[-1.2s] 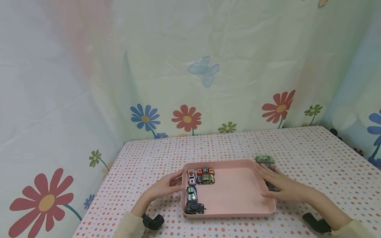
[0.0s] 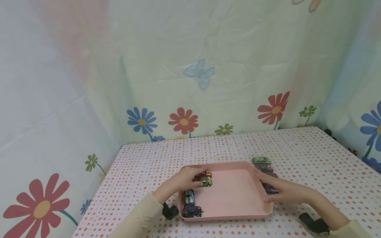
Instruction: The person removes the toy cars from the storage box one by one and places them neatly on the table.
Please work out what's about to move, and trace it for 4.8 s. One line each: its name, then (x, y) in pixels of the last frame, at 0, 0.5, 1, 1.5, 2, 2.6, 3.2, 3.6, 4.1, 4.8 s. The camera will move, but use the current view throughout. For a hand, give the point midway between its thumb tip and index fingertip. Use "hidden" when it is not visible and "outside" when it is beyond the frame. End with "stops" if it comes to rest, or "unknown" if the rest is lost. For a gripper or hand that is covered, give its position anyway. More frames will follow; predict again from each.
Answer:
green and black toy car: (204, 182) (204, 182) (205, 182) (205, 182) (205, 183) (205, 182) (196, 168) (175, 163) (161, 167) (161, 168)
left hand: (213, 176) (212, 180) (214, 181) (215, 180) (215, 181) (214, 181) (204, 168) (184, 164) (170, 167) (170, 168)

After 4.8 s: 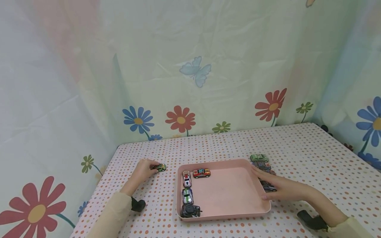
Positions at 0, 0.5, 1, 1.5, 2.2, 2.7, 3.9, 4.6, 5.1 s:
red and orange toy car: (202, 173) (202, 173) (202, 173) (202, 173) (204, 173) (203, 173) (190, 158) (160, 170) (156, 177)
left hand: (168, 167) (176, 157) (208, 153) (215, 165) (211, 174) (212, 174) (200, 159) (169, 171) (166, 177)

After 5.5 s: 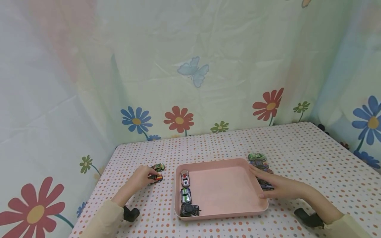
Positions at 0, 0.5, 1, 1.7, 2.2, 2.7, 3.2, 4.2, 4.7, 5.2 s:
white and red toy car: (185, 178) (185, 178) (185, 178) (186, 180) (187, 179) (189, 179) (192, 178) (192, 167) (185, 160) (171, 165)
left hand: (165, 178) (168, 177) (190, 166) (193, 181) (195, 179) (196, 179) (200, 179) (200, 168) (193, 161) (179, 167)

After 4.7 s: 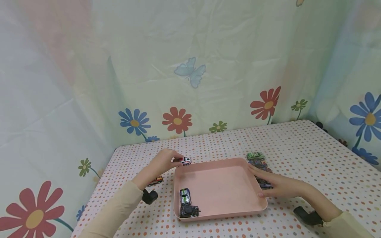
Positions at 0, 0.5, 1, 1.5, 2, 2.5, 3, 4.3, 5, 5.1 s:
white and red toy car: (183, 161) (169, 166) (159, 179) (157, 188) stops
silver toy car with green stripes: (185, 196) (185, 196) (185, 196) (185, 196) (185, 196) (185, 196) (185, 196) (190, 194) (197, 190) (197, 189)
left hand: (192, 162) (178, 168) (168, 181) (166, 188) (167, 190) (168, 186) (185, 174) (199, 196) (206, 191) (206, 190)

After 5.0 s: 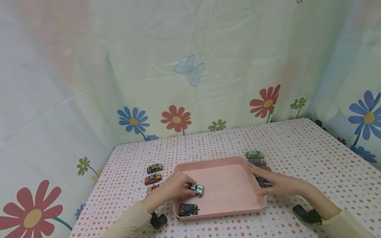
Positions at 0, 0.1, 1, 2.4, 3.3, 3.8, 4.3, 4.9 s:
silver toy car with green stripes: (196, 189) (196, 188) (185, 178) (156, 198) (157, 200) stops
left hand: (205, 189) (205, 189) (194, 181) (165, 199) (167, 198) (191, 188) (199, 203) (200, 210)

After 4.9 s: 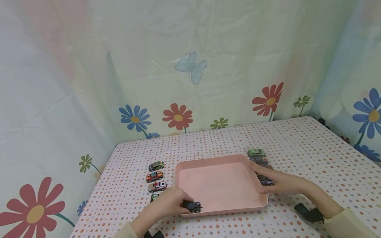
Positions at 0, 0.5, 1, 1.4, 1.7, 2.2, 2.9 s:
black toy tank: (191, 206) (196, 205) (187, 187) (164, 173) (146, 172) (137, 178) (137, 182)
left hand: (201, 208) (205, 206) (197, 189) (173, 175) (156, 175) (146, 182) (146, 186)

